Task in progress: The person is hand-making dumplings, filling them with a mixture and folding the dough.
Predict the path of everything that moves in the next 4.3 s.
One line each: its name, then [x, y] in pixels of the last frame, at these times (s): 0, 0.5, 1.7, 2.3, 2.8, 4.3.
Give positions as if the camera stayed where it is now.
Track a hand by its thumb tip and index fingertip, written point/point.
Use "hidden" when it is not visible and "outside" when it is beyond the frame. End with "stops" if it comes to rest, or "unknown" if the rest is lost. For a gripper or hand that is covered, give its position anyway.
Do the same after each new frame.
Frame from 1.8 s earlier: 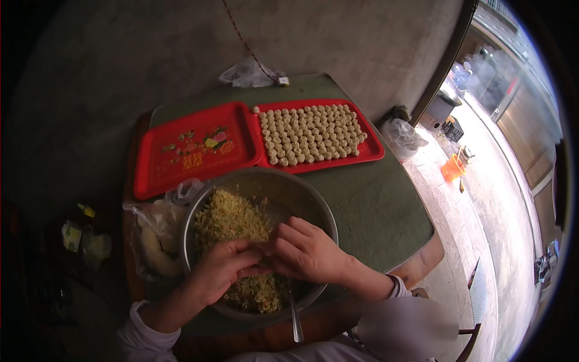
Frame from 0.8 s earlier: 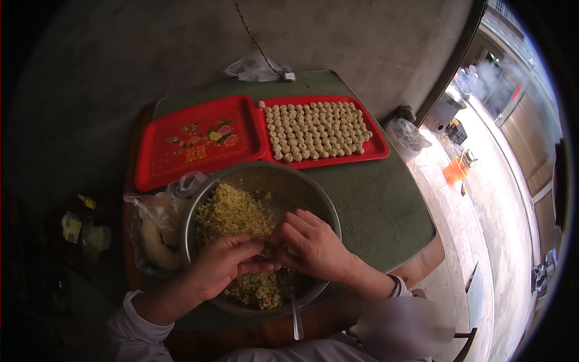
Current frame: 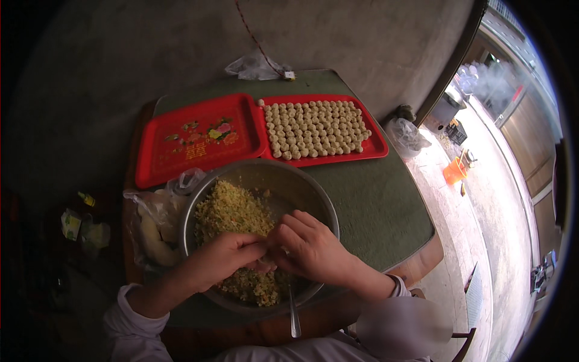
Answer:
small round dumpling: [268, 251] [264, 239] [266, 241] stops
left hand: [265, 247]/[275, 251] [262, 239]/[274, 237] [258, 237]/[272, 229] [263, 240]/[274, 233] [259, 239]/[272, 231] [267, 245]/[279, 232]

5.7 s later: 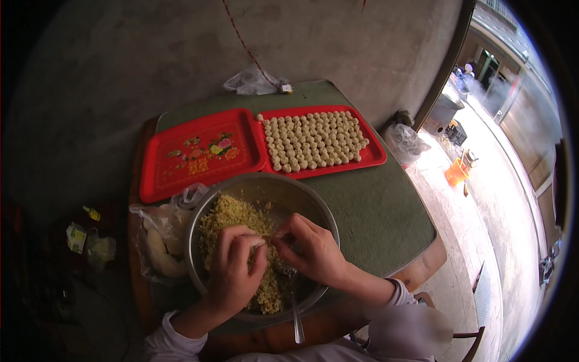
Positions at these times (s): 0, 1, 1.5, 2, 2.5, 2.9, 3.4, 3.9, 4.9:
right hand: [281, 245]/[283, 236] [279, 249]/[280, 239] [283, 250]/[279, 239] [281, 252]/[284, 243] [283, 251]/[285, 239] [280, 252]/[285, 244] [275, 259]/[281, 249] [276, 247]/[281, 242] [288, 256]/[282, 245]

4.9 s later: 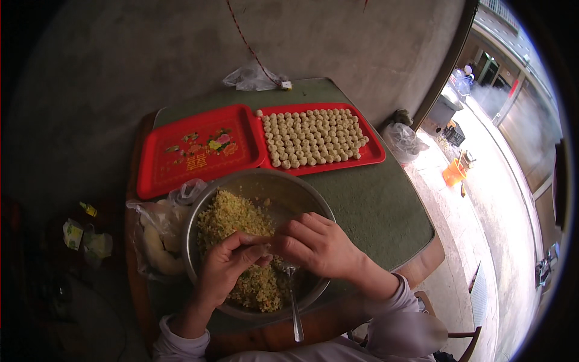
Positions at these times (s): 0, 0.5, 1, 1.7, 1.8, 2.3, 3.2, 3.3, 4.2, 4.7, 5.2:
small round dumpling: [268, 247] [264, 242] [269, 249] [263, 239] [265, 240] [266, 257] [272, 229] [273, 228] [268, 237] [265, 237] [266, 230]
left hand: [259, 248]/[267, 241] [258, 245]/[266, 235] [255, 247]/[264, 244] [258, 244]/[265, 238] [257, 242]/[263, 237] [262, 257]/[269, 257] [243, 241]/[248, 227] [250, 244]/[254, 228] [259, 247]/[253, 238] [256, 247]/[251, 238] [254, 246]/[255, 239]
right hand: [286, 253]/[281, 242] [280, 247]/[280, 238] [287, 260]/[282, 257] [279, 247]/[278, 239] [279, 246]/[278, 239] [282, 262]/[279, 253] [284, 226]/[269, 229] [286, 223]/[269, 227] [282, 227]/[264, 236] [279, 228]/[265, 236] [280, 225]/[267, 228]

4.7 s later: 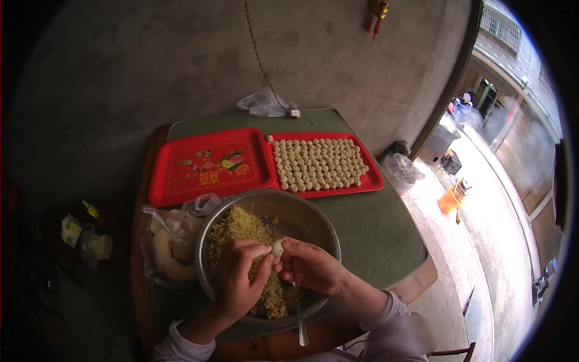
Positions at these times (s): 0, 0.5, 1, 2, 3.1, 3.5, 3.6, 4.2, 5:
small round dumpling: [277, 248] [277, 243] [281, 242] [273, 255] [261, 271] [264, 272] [264, 274] [269, 271] [274, 268]
left hand: [268, 257]/[266, 247] [266, 257]/[269, 249] [259, 255]/[257, 249] [250, 242]/[264, 240] [245, 235]/[273, 223] [246, 235]/[273, 222] [246, 234]/[273, 221] [250, 234]/[278, 223] [253, 232]/[284, 222]
right hand: [289, 241]/[275, 249] [290, 239]/[278, 241] [295, 239]/[281, 242] [286, 256]/[279, 252] [273, 282]/[266, 267] [275, 277]/[266, 270] [278, 279]/[269, 271] [280, 282]/[278, 272] [277, 278]/[286, 267]

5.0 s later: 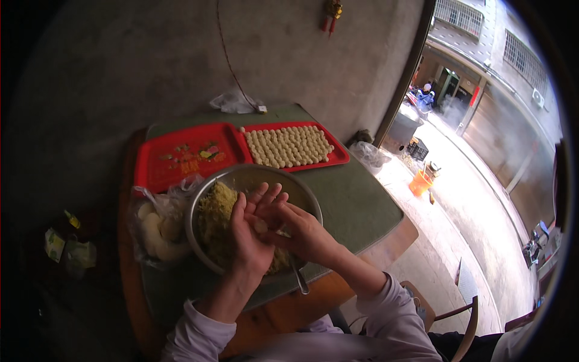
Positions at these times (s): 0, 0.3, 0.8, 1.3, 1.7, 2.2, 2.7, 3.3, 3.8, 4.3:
small round dumpling: [261, 226] [248, 222] [238, 217] [240, 222] [238, 224] [244, 222] [243, 222] [280, 164] [334, 152] [327, 151]
left hand: [238, 195]/[264, 184] [220, 189]/[250, 174] [214, 189]/[241, 176] [218, 191]/[246, 180] [217, 193]/[245, 181] [218, 191]/[245, 182] [220, 192]/[246, 182] [220, 194]/[234, 191] [246, 207]/[260, 194] [250, 207]/[262, 197]
right hand: [265, 235]/[272, 223] [255, 228]/[261, 215] [249, 227]/[249, 210] [250, 228]/[243, 210] [247, 230]/[243, 212] [252, 230]/[246, 212] [254, 229]/[246, 212] [286, 169]/[276, 171] [335, 155]/[339, 155] [324, 160]/[327, 159]

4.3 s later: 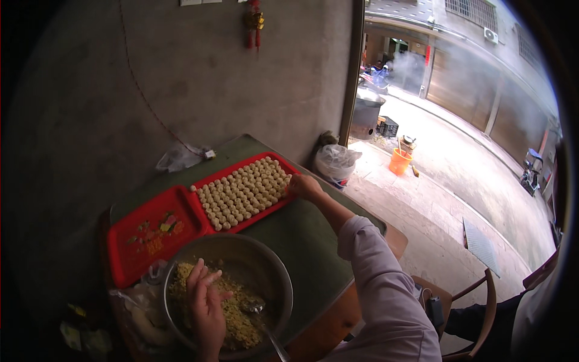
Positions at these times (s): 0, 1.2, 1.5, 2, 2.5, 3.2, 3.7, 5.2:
left hand: [212, 287]/[221, 275] [244, 298]/[249, 283] [229, 316]/[235, 303] [145, 303]/[145, 295] [132, 294]/[130, 288] [148, 299]/[136, 289] [144, 297]/[134, 290] [198, 278]/[204, 274]
right hand: [288, 189]/[292, 186] [312, 207]/[304, 207] [245, 276]/[238, 272] [235, 288]/[233, 284] [238, 291]/[236, 286] [238, 292]/[237, 288] [238, 292]/[237, 287] [217, 265]/[217, 270]

